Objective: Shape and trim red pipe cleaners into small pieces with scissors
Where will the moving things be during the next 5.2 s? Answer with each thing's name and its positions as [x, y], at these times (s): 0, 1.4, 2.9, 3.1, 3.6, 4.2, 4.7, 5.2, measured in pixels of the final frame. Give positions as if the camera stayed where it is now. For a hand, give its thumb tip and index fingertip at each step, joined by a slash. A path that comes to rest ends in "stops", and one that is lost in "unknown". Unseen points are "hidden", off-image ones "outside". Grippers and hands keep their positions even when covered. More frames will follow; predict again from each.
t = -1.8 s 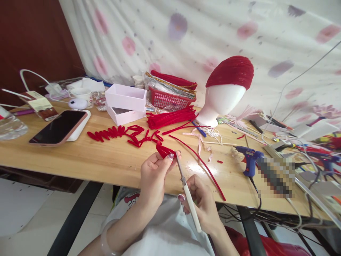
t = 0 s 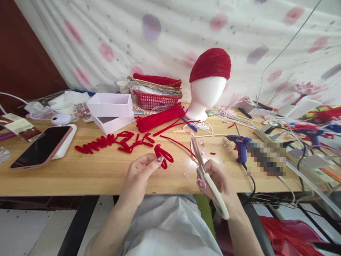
white-handled scissors: [206, 175] [196, 192] [203, 167] [201, 168] [198, 169] [222, 173] [200, 183] [187, 188]
looped red pipe cleaner piece: [164, 156] [161, 159] [179, 168] [178, 165] [181, 172] [174, 152] [166, 152] [170, 163]
left hand: [163, 158]/[161, 162] [160, 161]/[155, 169] [177, 174]/[177, 178] [178, 170]/[177, 175] [169, 167]/[174, 169] [169, 150]/[168, 152] [162, 150]/[159, 155] [164, 162]/[165, 164]
right hand: [193, 183]/[204, 179] [188, 206]/[202, 197] [182, 173]/[196, 166] [182, 174]/[196, 167] [188, 176]/[201, 170] [212, 171]/[209, 172] [191, 193]/[194, 187] [175, 196]/[194, 194]

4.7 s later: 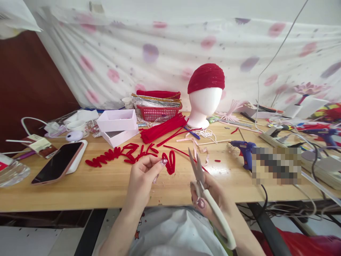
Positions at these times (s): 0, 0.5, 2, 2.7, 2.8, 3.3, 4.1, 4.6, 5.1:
white-handled scissors: [204, 192] [193, 198] [201, 201] [199, 201] [200, 200] [194, 202] [196, 201] [216, 180] [210, 197]
looped red pipe cleaner piece: [169, 162] [173, 173] [179, 180] [181, 182] [181, 182] [174, 175] [176, 176] [177, 176] [179, 174]
left hand: [165, 161]/[163, 166] [167, 172]/[168, 174] [171, 179]/[173, 181] [169, 185]/[176, 187] [169, 184]/[174, 186] [170, 176]/[171, 176] [172, 176]/[173, 177] [171, 176]/[170, 181] [170, 178]/[178, 179]
right hand: [195, 202]/[199, 197] [181, 207]/[199, 205] [187, 206]/[204, 202] [188, 205]/[210, 204] [188, 204]/[210, 204] [182, 212]/[201, 206] [182, 205]/[203, 204] [203, 180]/[209, 180] [201, 201]/[217, 195]

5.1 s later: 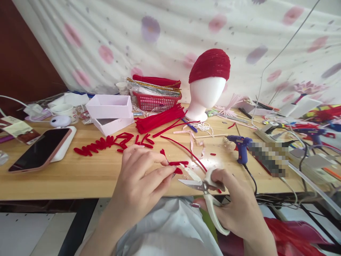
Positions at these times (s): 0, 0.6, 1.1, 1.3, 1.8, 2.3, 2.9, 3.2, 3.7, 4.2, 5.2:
white-handled scissors: [206, 189] [203, 189] [222, 181] [212, 170] [202, 165] [201, 165] [198, 165] [201, 162] [203, 161] [194, 164] [198, 170]
looped red pipe cleaner piece: [176, 166] [179, 169] [179, 170] [176, 172] [178, 174] [177, 174] [176, 175] [178, 171] [180, 157] [172, 157] [174, 172]
left hand: [166, 170]/[174, 171] [168, 172]/[175, 177] [167, 170]/[171, 172] [170, 168]/[169, 172] [174, 168]/[172, 171] [174, 161]/[175, 161] [161, 150]/[162, 170] [171, 167]/[172, 171] [179, 173]/[177, 178] [174, 162]/[176, 163] [173, 174]/[172, 180]
right hand: [196, 193]/[213, 188] [197, 188]/[212, 189] [205, 185]/[214, 179] [195, 175]/[200, 167] [180, 173]/[193, 165] [179, 173]/[195, 166] [177, 172]/[193, 165] [180, 170]/[195, 163] [188, 157]/[192, 158] [179, 161]/[183, 165] [176, 169]/[183, 171]

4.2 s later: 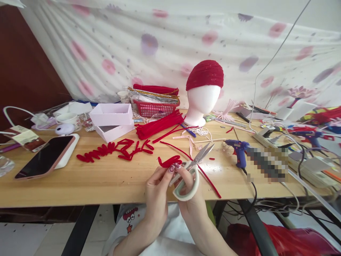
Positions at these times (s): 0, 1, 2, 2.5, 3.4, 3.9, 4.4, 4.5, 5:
white-handled scissors: [191, 169] [195, 174] [196, 188] [189, 190] stops
looped red pipe cleaner piece: [170, 162] [172, 176] [157, 155] [164, 154] stops
left hand: [173, 167]/[174, 168] [172, 178]/[171, 185] [159, 155]/[156, 156] [164, 155]/[164, 155] stops
right hand: [176, 165]/[181, 170] [174, 173]/[181, 175] [183, 195]/[193, 189] [179, 197]/[194, 194] [176, 196]/[195, 196] [179, 195]/[196, 194] [181, 198]/[197, 195] stops

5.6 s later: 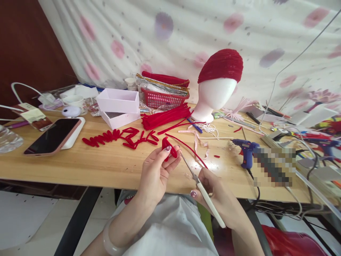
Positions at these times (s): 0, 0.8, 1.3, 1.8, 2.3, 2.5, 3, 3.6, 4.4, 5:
white-handled scissors: [198, 183] [195, 182] [195, 181] [216, 169] [206, 175] [193, 179] [192, 180] [191, 181] [192, 180] [194, 184]
right hand: [187, 192]/[202, 191] [182, 190]/[199, 189] [183, 188]/[198, 187] [193, 169]/[208, 167] [186, 171]/[202, 175] [180, 181]/[198, 184] [180, 182]/[199, 185] [180, 180]/[200, 186] [181, 182]/[201, 185] [182, 188]/[199, 187]

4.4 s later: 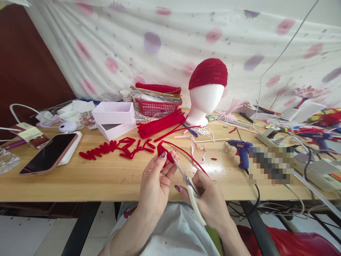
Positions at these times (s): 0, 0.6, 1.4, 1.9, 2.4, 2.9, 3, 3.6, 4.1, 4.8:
white-handled scissors: [189, 186] [192, 190] [191, 187] [196, 188] [209, 180] [210, 172] [213, 171] [190, 186] [189, 189] [189, 189]
looped red pipe cleaner piece: [165, 153] [162, 151] [167, 154] [162, 152] [168, 151] [185, 165] [187, 166] [163, 145] [167, 148] [166, 150]
left hand: [165, 154]/[166, 152] [162, 152]/[163, 151] [167, 154]/[168, 153] [161, 153]/[160, 151] [167, 152]/[164, 154] [188, 165]/[186, 165] [190, 168]/[188, 168] [164, 150]/[161, 152] [168, 153]/[169, 154] [168, 154]/[168, 155]
right hand: [178, 189]/[198, 190] [179, 195]/[196, 192] [179, 193]/[196, 193] [185, 192]/[202, 189] [193, 176]/[206, 181] [191, 169]/[202, 169] [193, 168]/[203, 169] [180, 192]/[194, 191] [176, 196]/[182, 195] [174, 195]/[182, 195]

